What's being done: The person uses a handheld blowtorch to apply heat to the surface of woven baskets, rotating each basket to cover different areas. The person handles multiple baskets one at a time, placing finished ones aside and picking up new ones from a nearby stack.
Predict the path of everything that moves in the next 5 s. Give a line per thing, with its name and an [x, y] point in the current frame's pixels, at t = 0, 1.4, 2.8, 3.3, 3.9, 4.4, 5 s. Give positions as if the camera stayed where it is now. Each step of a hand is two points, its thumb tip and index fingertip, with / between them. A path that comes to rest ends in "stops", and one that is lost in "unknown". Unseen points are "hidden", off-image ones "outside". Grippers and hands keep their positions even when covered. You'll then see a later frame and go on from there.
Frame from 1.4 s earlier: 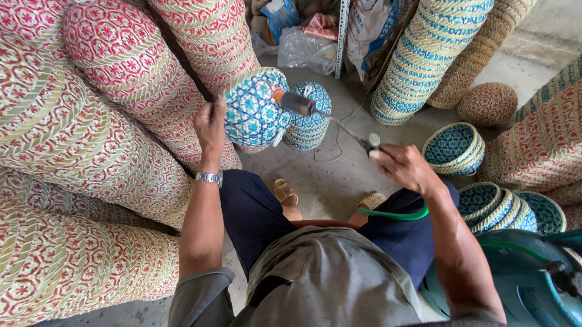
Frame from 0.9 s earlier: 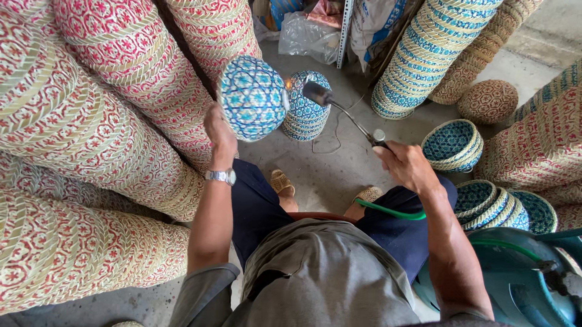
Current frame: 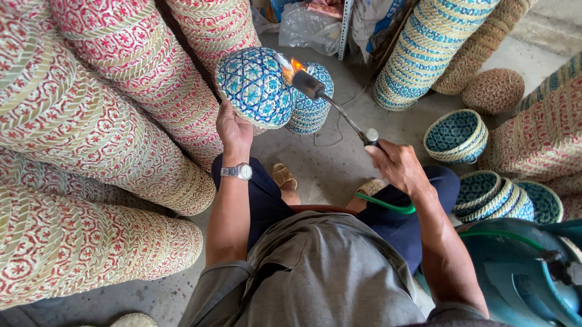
blowtorch with green hose: [350, 123] [343, 119] [362, 88] [367, 94] [329, 139] [320, 143] [330, 136]
blue woven dome basket: [256, 87] [266, 97] [309, 110] [334, 158] [307, 118] [256, 92] [241, 90]
left hand: [223, 101]/[228, 89] [248, 107]/[254, 109] [322, 165]/[326, 154] [305, 137]/[292, 110] [276, 142]/[274, 134] [252, 135]/[238, 123] [252, 136]/[234, 123]
right hand: [369, 150]/[379, 159] [367, 146]/[378, 158] [347, 129]/[360, 136] [371, 138]/[385, 132] [355, 160]/[363, 160] [343, 168]/[353, 166] [349, 167]/[358, 166]

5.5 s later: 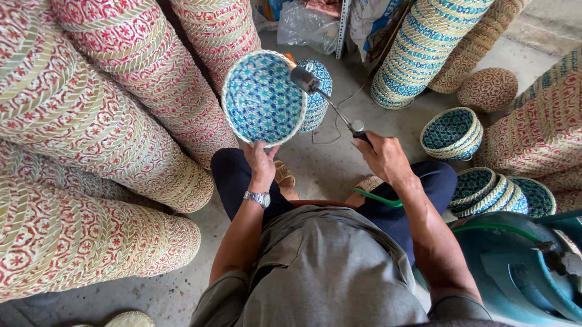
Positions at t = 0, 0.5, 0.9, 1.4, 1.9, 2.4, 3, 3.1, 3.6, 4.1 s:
blowtorch with green hose: [338, 113] [355, 134] [358, 120] [337, 121] [328, 116] [363, 116] [343, 116] [373, 94] [372, 91] [367, 120]
blue woven dome basket: [264, 98] [262, 89] [267, 94] [299, 105] [310, 104] [289, 109] [305, 108] [313, 113] [319, 130] [261, 94]
left hand: [265, 144]/[247, 128] [245, 125]/[237, 118] [241, 123]/[240, 118] [270, 130]/[268, 123] [277, 120]/[277, 111] [255, 114]/[250, 101] [275, 134]/[277, 126] [278, 137]/[281, 130] [328, 187]/[328, 163] [226, 111]/[237, 106]
right hand: [355, 143]/[365, 146] [375, 160]/[383, 177] [377, 149]/[383, 167] [354, 151]/[364, 155] [347, 145]/[356, 145] [378, 144]/[384, 151] [357, 149]/[366, 154] [367, 132]/[380, 142] [359, 126]/[369, 138] [386, 145]/[390, 162]

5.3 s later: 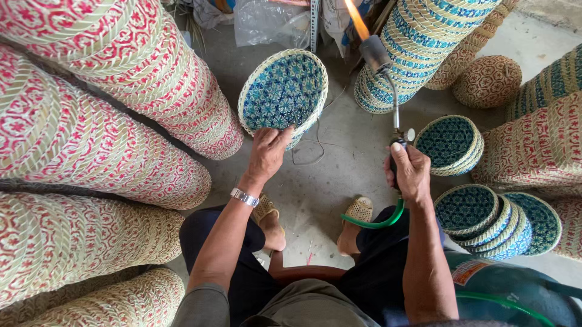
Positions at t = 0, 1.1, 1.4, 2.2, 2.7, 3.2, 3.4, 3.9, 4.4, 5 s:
blowtorch with green hose: [396, 111] [355, 100] [355, 98] [357, 93] [336, 84] [321, 79] [326, 77] [330, 67] [339, 67] [286, 75]
short stack of blue baskets: [449, 145] [449, 145] [449, 145] [449, 145] [449, 145] [448, 141] [412, 149] [336, 128] stops
larger stack of blue baskets: [482, 221] [482, 221] [482, 221] [482, 221] [482, 221] [482, 221] [482, 221] [485, 206] [431, 190] [372, 157]
left hand: [285, 138]/[292, 126] [277, 99]/[252, 83] [288, 109]/[262, 79] [363, 134]/[366, 128] [343, 130]/[346, 123] [332, 124]/[336, 116] [335, 118]/[339, 111] [334, 111]/[339, 106] [343, 110]/[348, 104] [291, 118]/[301, 112]
right hand: [396, 144]/[389, 153] [356, 131]/[355, 145] [354, 135]/[356, 143] [345, 153]/[361, 123] [450, 142]/[479, 149] [453, 153]/[484, 152] [420, 163]/[450, 160] [475, 181]/[527, 181] [457, 193]/[472, 177] [481, 190]/[505, 188]

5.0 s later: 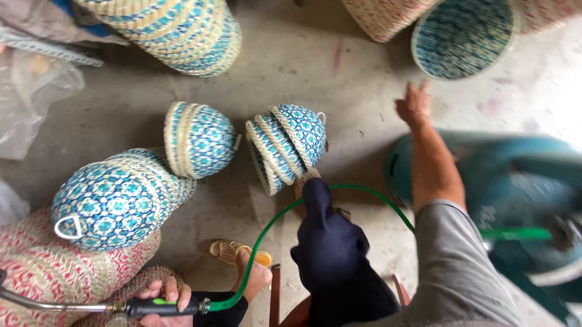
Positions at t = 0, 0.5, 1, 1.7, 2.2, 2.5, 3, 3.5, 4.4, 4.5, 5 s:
blowtorch with green hose: [82, 308] outside [103, 311] outside outside outside outside outside outside outside outside
blue woven dome basket: [465, 35] [456, 54] [392, 115] [361, 134] [259, 238] [271, 303] [271, 303] [271, 303] outside outside outside
left hand: [145, 321]/[148, 297] outside/[137, 318] outside/[166, 299] outside outside outside outside outside/[254, 325] outside outside outside
right hand: [390, 97]/[409, 72] [412, 115]/[421, 101] [353, 126]/[357, 113] [354, 140]/[356, 137] [273, 287]/[264, 282] [262, 323]/[249, 321] outside [276, 324]/[265, 313] outside/[264, 324] outside outside

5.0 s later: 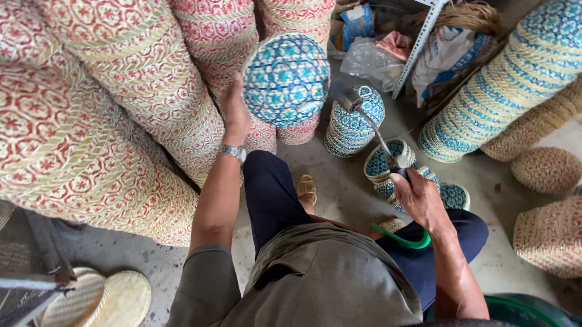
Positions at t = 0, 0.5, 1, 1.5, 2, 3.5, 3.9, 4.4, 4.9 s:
blowtorch with green hose: [382, 143] [377, 148] [368, 160] [399, 144] [394, 135] [378, 162] [409, 143] [407, 133] [404, 112]
blue woven dome basket: [286, 80] [279, 77] [279, 68] [290, 85] [297, 88] [298, 87] [305, 88] [297, 71] [318, 91]
left hand: [234, 78]/[245, 77] [227, 79]/[246, 71] [233, 86]/[255, 72] [243, 68]/[254, 67] [262, 77]/[268, 85] [263, 92]/[274, 86] [268, 88]/[276, 84] [303, 112]/[309, 110] [311, 143]/[316, 142]
right hand: [394, 177]/[401, 190] [393, 181]/[400, 192] [389, 189]/[395, 199] [412, 176]/[414, 196] [403, 173]/[411, 183] [399, 188]/[407, 200] [423, 175]/[424, 193] [420, 170]/[428, 182] [409, 153]/[415, 161]

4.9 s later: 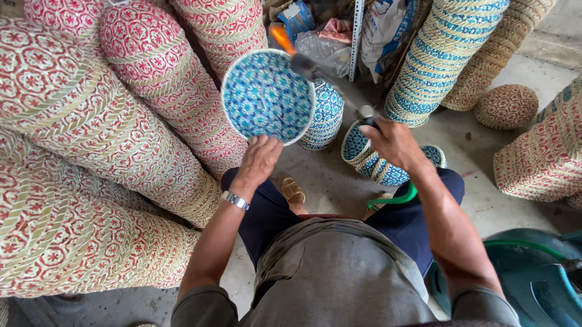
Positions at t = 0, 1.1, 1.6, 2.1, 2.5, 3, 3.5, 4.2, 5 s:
blowtorch with green hose: [346, 95] [350, 102] [311, 150] [316, 139] [322, 146] [337, 130] [343, 128] [355, 120] [352, 99]
blue woven dome basket: [268, 97] [327, 167] [277, 118] [240, 109] [239, 111] [253, 115] [258, 112] [278, 124] [307, 141]
left hand: [273, 149]/[278, 147] [289, 161]/[289, 161] [267, 155]/[259, 145] [249, 151]/[235, 142] [252, 152]/[234, 146] [259, 156]/[245, 147] [257, 153]/[246, 143] [259, 155]/[257, 147] [331, 188]/[326, 172]
right hand: [362, 132]/[371, 137] [358, 143]/[373, 139] [333, 173]/[338, 165] [337, 171]/[343, 163] [346, 177]/[352, 173] [355, 163]/[362, 165] [359, 161]/[366, 165] [370, 153]/[375, 163] [348, 137]/[357, 145]

